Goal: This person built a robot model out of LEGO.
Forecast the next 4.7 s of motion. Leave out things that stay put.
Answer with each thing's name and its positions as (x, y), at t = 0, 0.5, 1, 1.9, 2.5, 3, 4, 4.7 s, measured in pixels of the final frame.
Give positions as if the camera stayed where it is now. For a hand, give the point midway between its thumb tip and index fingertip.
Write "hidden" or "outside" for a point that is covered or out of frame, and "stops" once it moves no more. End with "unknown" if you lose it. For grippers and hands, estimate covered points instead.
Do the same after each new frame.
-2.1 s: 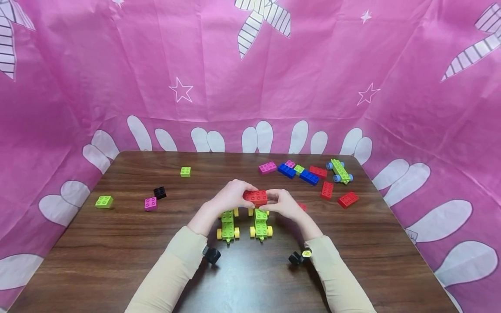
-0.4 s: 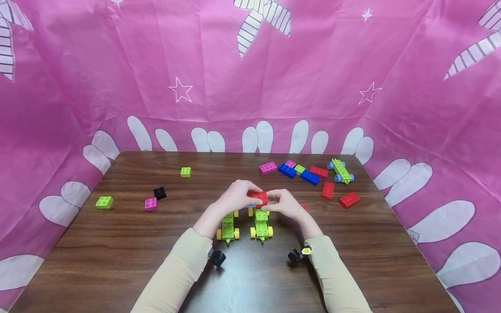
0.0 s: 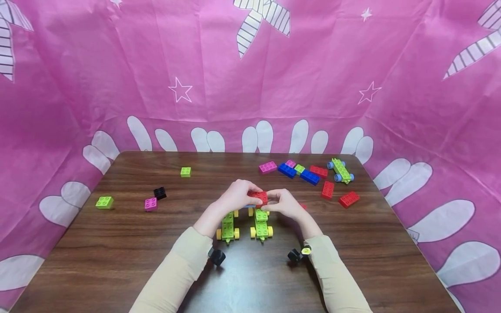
left hand: (268, 199) (268, 198) (268, 198) (268, 200) (249, 187) (202, 178) (166, 186) (165, 194)
right hand: (264, 204) (265, 204) (265, 204) (265, 204) (263, 201) (251, 196) (243, 201) (243, 201)

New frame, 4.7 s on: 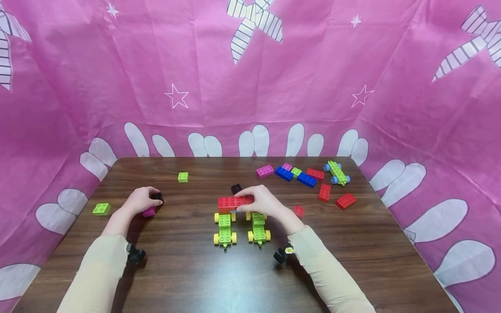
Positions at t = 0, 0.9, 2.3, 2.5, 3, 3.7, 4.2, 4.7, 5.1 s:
black square brick: (157, 197) (166, 186) (212, 194) (213, 197) (215, 199) stops
left hand: (162, 199) (173, 187) (220, 196) (221, 199) (224, 201) stops

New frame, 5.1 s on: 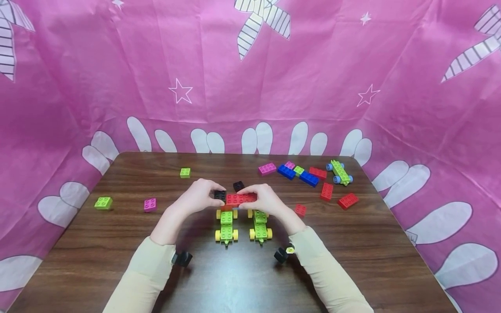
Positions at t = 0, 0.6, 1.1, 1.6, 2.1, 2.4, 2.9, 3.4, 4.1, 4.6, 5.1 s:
black square brick: (239, 185) (239, 185) (239, 185) (239, 185) hidden hidden hidden hidden (246, 181) (256, 183) (269, 185)
left hand: (228, 200) (228, 200) (231, 199) (242, 194) (253, 197) (255, 198) (255, 201) unknown
right hand: (242, 201) (241, 201) (241, 199) (248, 182) (247, 183) (243, 185) (240, 187) (240, 190) (245, 188) (258, 185) (272, 187)

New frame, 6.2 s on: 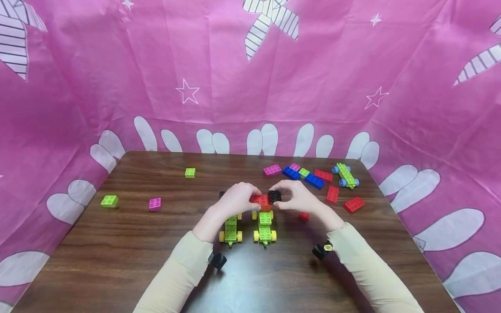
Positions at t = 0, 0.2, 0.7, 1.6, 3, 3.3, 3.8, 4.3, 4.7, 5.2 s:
left hand: (266, 204) (266, 204) (267, 204) (267, 204) (267, 204) (264, 201) (247, 179) (210, 163) (197, 163) (197, 168)
right hand: (276, 200) (276, 200) (275, 200) (274, 201) (271, 201) (267, 201) stops

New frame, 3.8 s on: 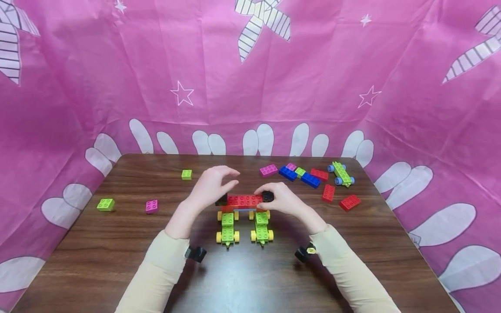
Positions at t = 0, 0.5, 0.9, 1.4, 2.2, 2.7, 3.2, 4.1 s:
lime green square brick: (186, 174) (186, 174) (186, 174) (186, 174) (187, 174) (188, 174) (189, 173) (207, 168)
left hand: (243, 179) (206, 164) (193, 164) (193, 169) (193, 173) (192, 175) (194, 175) (214, 169)

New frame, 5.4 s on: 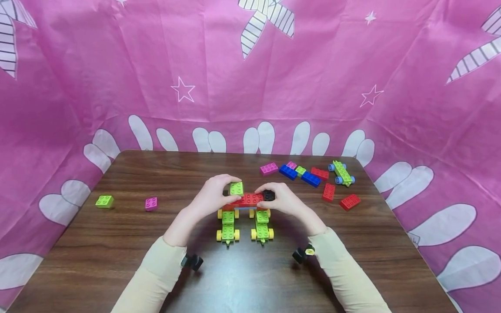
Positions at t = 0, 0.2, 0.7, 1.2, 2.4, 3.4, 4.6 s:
right hand: (261, 200) (261, 200) (260, 200) (256, 198) (246, 197) stops

